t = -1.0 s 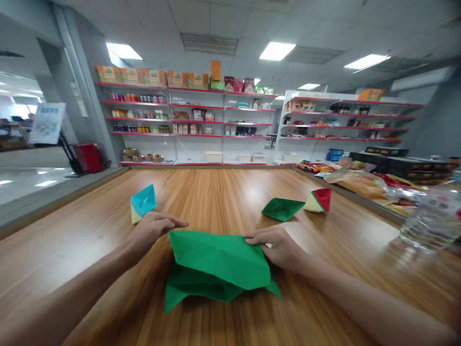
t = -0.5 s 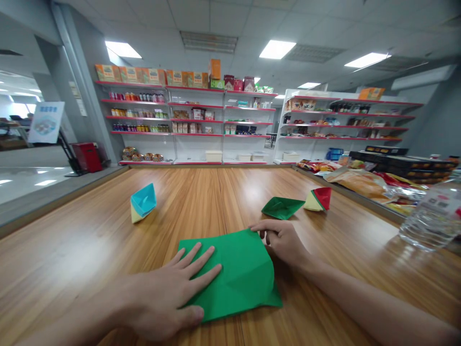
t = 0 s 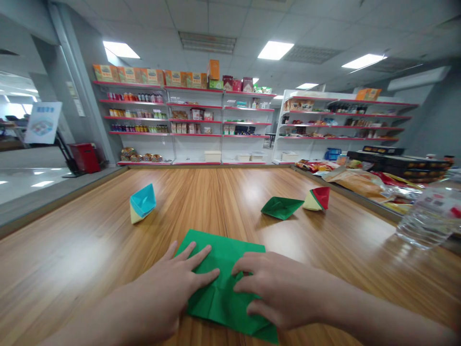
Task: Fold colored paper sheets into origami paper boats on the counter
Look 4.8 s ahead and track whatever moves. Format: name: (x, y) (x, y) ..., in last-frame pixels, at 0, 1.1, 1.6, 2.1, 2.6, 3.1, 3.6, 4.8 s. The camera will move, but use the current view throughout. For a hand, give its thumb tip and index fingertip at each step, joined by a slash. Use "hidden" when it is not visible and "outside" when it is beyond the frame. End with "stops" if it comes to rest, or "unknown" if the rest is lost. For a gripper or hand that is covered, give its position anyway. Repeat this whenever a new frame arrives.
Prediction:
green paper sheet: (226, 281) (225, 278) (224, 281) (222, 289) (222, 295) (219, 283) (221, 295) (217, 291)
left hand: (175, 311)/(223, 272) (208, 266)/(215, 244) (204, 310)/(203, 252) (200, 306)/(207, 255) (187, 278)/(205, 258) (185, 280)/(207, 258) (186, 278)/(208, 257) (192, 330)/(211, 257)
right hand: (248, 313)/(236, 302) outside outside outside (226, 282)/(223, 243) (210, 333)/(193, 291) (228, 267)/(230, 236) (216, 306)/(220, 251)

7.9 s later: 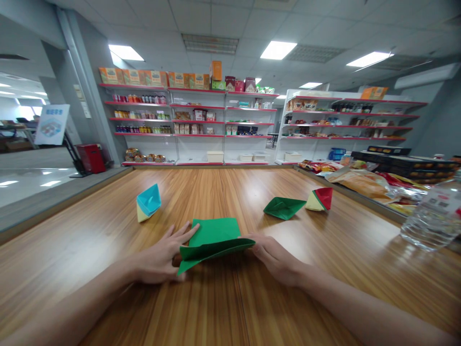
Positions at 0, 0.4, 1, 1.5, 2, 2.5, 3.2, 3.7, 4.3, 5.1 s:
green paper sheet: (215, 245) (230, 244) (235, 250) (233, 252) (231, 250) (234, 242) (225, 238) (230, 253) (226, 266) (222, 241)
left hand: (191, 276)/(205, 237) (206, 243)/(208, 221) (226, 271)/(239, 270) (235, 269)/(237, 234) unknown
right hand: (253, 243)/(242, 254) (251, 230)/(252, 240) (250, 233)/(238, 228) (240, 250)/(230, 228) (245, 249)/(236, 230) (239, 234)/(234, 224) (234, 228)/(226, 227) (236, 225)/(228, 233) (231, 232)/(225, 243) (232, 237)/(223, 243)

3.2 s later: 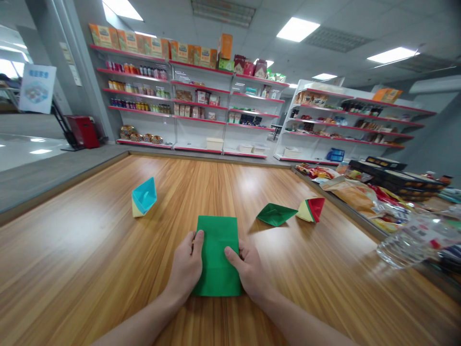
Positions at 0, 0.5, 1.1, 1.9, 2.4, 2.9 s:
green paper sheet: (218, 256) (221, 271) (217, 285) (215, 259) (230, 248) (214, 259)
left hand: (203, 232)/(202, 250) (210, 236)/(208, 252) (207, 233)/(207, 248) (201, 232)/(206, 246) (218, 248)/(215, 225) (217, 246)/(230, 246)
right hand: (227, 248)/(220, 243) (230, 244)/(222, 250) (225, 254)/(218, 260) (225, 259)/(215, 261) (237, 250)/(224, 243) (220, 257)/(229, 229)

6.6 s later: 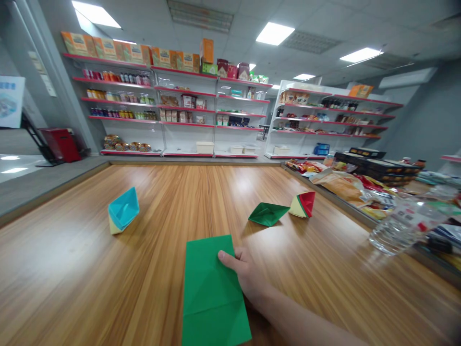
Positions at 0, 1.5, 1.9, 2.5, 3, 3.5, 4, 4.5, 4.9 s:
green paper sheet: (213, 290) (213, 281) (213, 282) (213, 281) (207, 286) (197, 286) (193, 277) (208, 269) (206, 302)
right hand: (221, 252)/(219, 267) (221, 253)/(219, 264) (218, 252)/(216, 267) (220, 252)/(214, 265) (210, 265)/(204, 271) (202, 285)/(199, 288) (204, 279)/(207, 287) (216, 258)/(218, 279) (211, 264)/(207, 278)

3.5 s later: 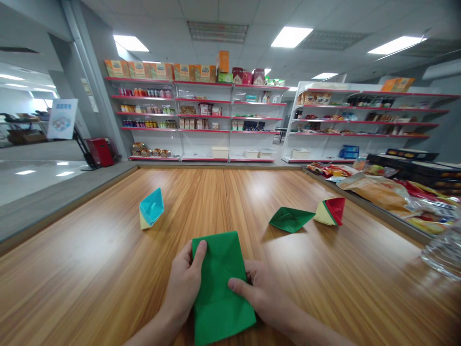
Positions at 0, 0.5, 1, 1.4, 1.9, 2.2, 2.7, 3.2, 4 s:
green paper sheet: (221, 284) (216, 275) (231, 268) (231, 301) (238, 284) (233, 269) (235, 310) (233, 288) (230, 287)
left hand: (205, 244)/(208, 254) (200, 239)/(206, 250) (218, 249)/(216, 267) (225, 255)/(225, 271) (228, 263)/(229, 280) (219, 247)/(219, 268) (218, 250)/(226, 274) (229, 259)/(229, 251) (224, 255)/(228, 250)
right hand: (227, 283)/(223, 287) (229, 277)/(230, 287) (240, 257)/(241, 280) (234, 263)/(230, 277) (250, 245)/(240, 254) (247, 243)/(240, 259) (242, 250)/(238, 277) (242, 250)/(238, 248) (235, 267)/(237, 243)

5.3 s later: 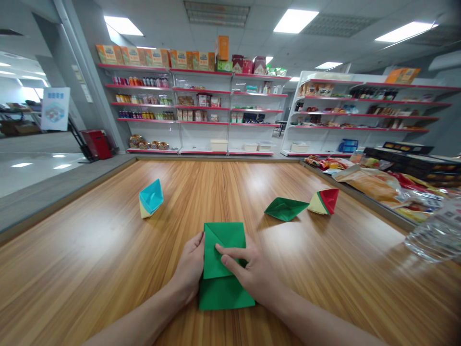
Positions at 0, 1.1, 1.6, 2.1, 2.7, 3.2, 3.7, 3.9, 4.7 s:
green paper sheet: (226, 266) (235, 279) (241, 285) (231, 246) (226, 254) (225, 255) (225, 252) (226, 251) (221, 257)
left hand: (214, 234)/(221, 232) (230, 253)/(225, 265) (230, 256)/(228, 271) (218, 237)/(219, 247) (214, 230)/(224, 238) (212, 229)/(221, 245) (209, 227)/(219, 240) (208, 228)/(217, 236) (201, 226)/(211, 235)
right hand: (225, 256)/(217, 247) (233, 250)/(236, 225) (242, 238)/(244, 247) (237, 245)/(229, 244) (235, 249)/(223, 249) (232, 249)/(226, 252) (234, 249)/(223, 252) (234, 247)/(224, 253) (231, 254)/(225, 272)

